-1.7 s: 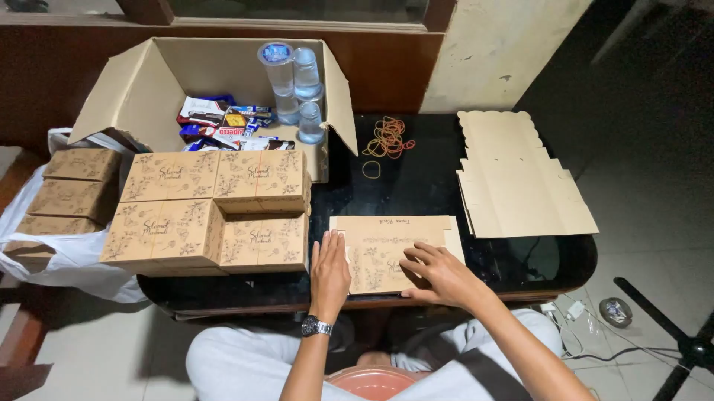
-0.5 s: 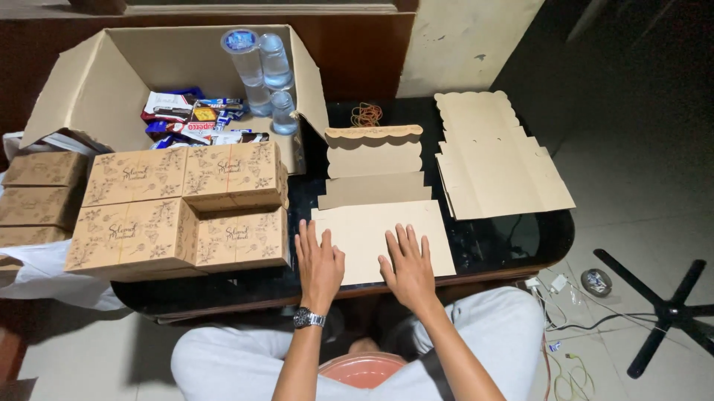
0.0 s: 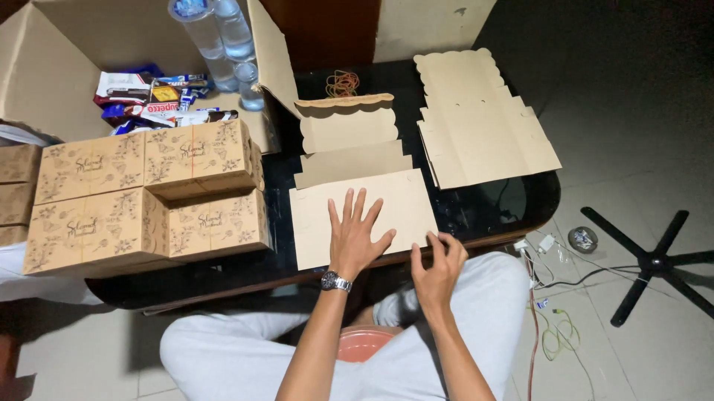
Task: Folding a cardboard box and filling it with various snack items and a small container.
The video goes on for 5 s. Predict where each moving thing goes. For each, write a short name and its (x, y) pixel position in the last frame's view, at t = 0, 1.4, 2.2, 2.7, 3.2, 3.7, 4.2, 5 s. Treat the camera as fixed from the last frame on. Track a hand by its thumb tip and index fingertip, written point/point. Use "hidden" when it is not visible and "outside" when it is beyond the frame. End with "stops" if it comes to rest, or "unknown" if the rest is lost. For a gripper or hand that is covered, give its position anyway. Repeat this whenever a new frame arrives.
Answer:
brown floral cardboard box blank: (357, 187) (363, 212) (360, 194) (358, 191) stops
left hand: (397, 230)/(381, 202) (410, 235)/(375, 239) (404, 235)/(372, 180) (402, 235)/(371, 180) (380, 188)/(372, 181) (385, 226)/(371, 181) (391, 226)/(371, 183) (389, 225)/(391, 188)
right hand: (417, 246)/(428, 234) (424, 248)/(441, 237) (420, 244)/(437, 235) (420, 239)/(430, 236) (408, 244)/(407, 234) (403, 237)/(401, 221) (403, 257)/(405, 244) (411, 205)/(429, 201)

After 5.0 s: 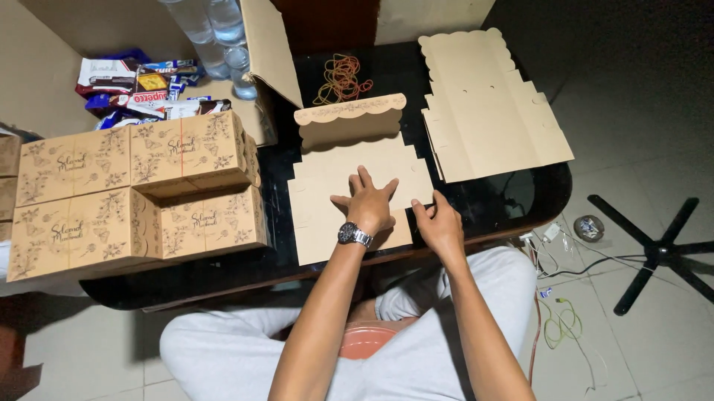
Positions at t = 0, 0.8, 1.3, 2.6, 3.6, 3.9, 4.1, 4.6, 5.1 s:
left hand: (392, 221)/(395, 182) (392, 221)/(362, 162) (389, 223)/(372, 178) (322, 240)/(292, 228) (364, 263)/(351, 240) (355, 242)/(342, 217) (357, 256)/(344, 228) (360, 289)/(351, 256) (326, 233)/(290, 217)
right hand: (416, 201)/(435, 195) (408, 202)/(398, 192) (392, 186)/(388, 170) (333, 230)/(353, 196) (347, 225)/(357, 198) (348, 225)/(358, 200) (349, 218)/(359, 199) (338, 211)/(362, 206) (332, 212)/(338, 186)

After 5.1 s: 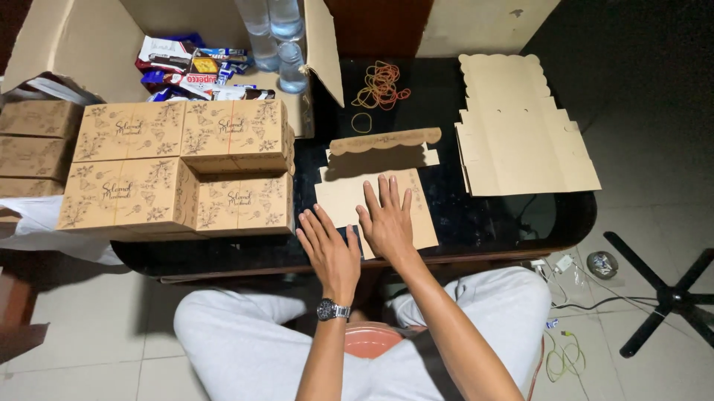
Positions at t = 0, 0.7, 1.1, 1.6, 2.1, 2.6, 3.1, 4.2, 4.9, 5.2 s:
brown floral cardboard box blank: (379, 192) (382, 186) (383, 182) (385, 183) (386, 184) (387, 182) (387, 179) (390, 201) stops
left hand: (349, 228)/(317, 207) (347, 226)/(322, 207) (347, 226)/(325, 207) (353, 233)/(350, 205) (357, 241)/(364, 210) (363, 204)/(358, 185) (366, 238)/(363, 212) (367, 265)/(365, 237) (361, 231)/(329, 194) (363, 229)/(352, 194)
right hand: (357, 209)/(365, 185) (359, 205)/(369, 184) (359, 204)/(370, 184) (363, 204)/(369, 186) (374, 206)/(385, 183) (372, 209)/(372, 196) (369, 207)/(372, 191) (362, 218)/(374, 213) (356, 195)/(362, 169) (357, 194)/(365, 167)

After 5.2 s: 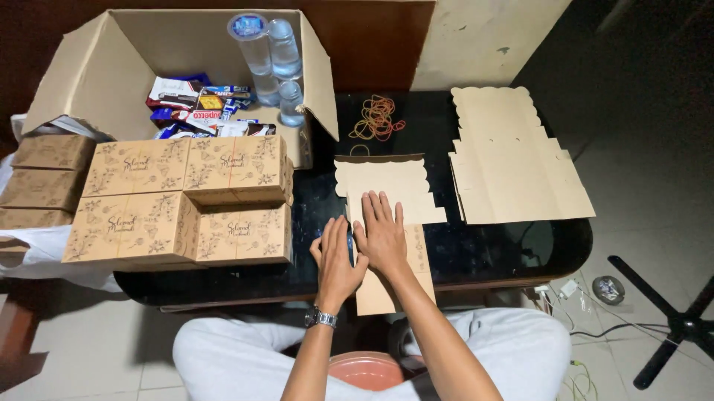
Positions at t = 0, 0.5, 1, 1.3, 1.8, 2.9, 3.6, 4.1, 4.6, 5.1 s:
brown floral cardboard box blank: (388, 231) (390, 229) (388, 229) (388, 229) (387, 231) (383, 228) (380, 227) (381, 227) (377, 251) (375, 263)
left hand: (360, 258)/(348, 223) (356, 247)/(357, 219) (350, 217)/(350, 196) (347, 233)/(352, 211) (348, 262)/(354, 241) (418, 247)/(415, 215) (414, 244)/(397, 206) (413, 246)/(404, 209) (396, 252)/(396, 235) (396, 222)/(402, 194)
right hand: (354, 223)/(362, 196) (366, 219)/(365, 193) (368, 222)/(363, 200) (367, 224)/(363, 200) (367, 226)/(363, 201) (437, 224)/(448, 205) (417, 223)/(415, 215) (410, 206)/(411, 196) (408, 241)/(409, 226) (404, 257)/(410, 234)

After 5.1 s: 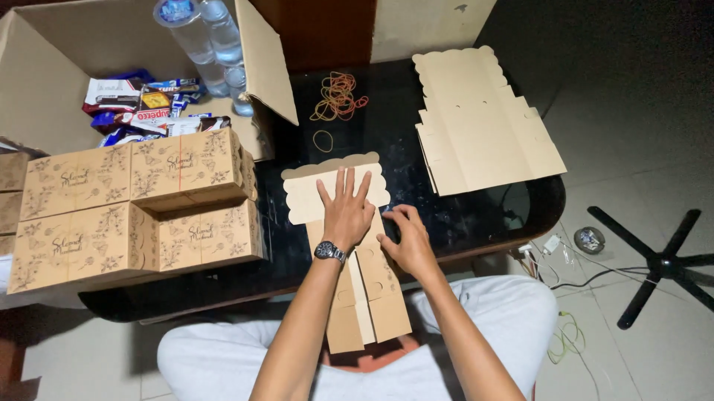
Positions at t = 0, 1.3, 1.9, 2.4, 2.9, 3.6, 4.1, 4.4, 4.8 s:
left hand: (366, 204)/(370, 175) (363, 188)/(359, 162) (363, 189)/(356, 164) (364, 189)/(356, 165) (353, 170)/(356, 159) (326, 238)/(325, 230) (316, 239)/(303, 222) (316, 237)/(292, 215) (320, 236)/(312, 209)
right hand: (379, 238)/(383, 214) (376, 210)/(371, 193) (369, 175)/(362, 162) (385, 215)/(377, 207) (360, 211)/(360, 191) (333, 217)/(347, 201) (314, 223)/(332, 195) (315, 222)/(331, 195) (318, 223)/(324, 193)

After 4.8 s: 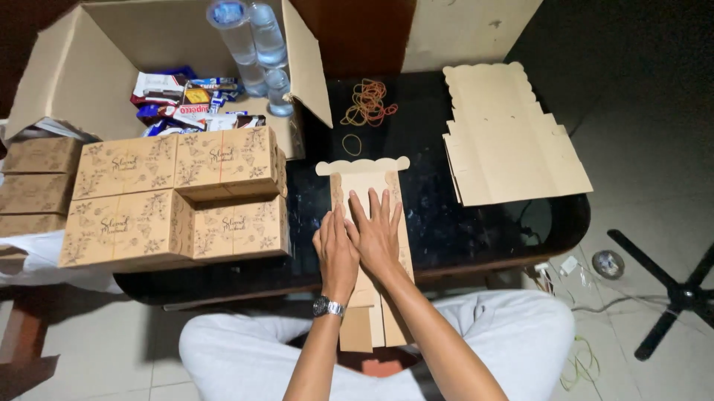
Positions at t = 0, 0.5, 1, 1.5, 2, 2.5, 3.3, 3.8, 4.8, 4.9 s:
left hand: (345, 234)/(339, 207) (341, 218)/(338, 189) (338, 209)/(339, 184) (338, 248)/(341, 224) (337, 206)/(337, 189) (336, 192)/(324, 171) (334, 198)/(330, 167) (334, 198)/(333, 170) (337, 190)/(336, 165) (337, 190)/(336, 165)
right hand: (343, 221)/(350, 193) (344, 222)/(342, 205) (346, 223)/(343, 207) (345, 224)/(344, 209) (345, 224)/(343, 209) (345, 224)/(342, 208) (344, 225)/(343, 208) (343, 224)/(341, 207) (390, 190)/(401, 173) (389, 190)/(396, 173)

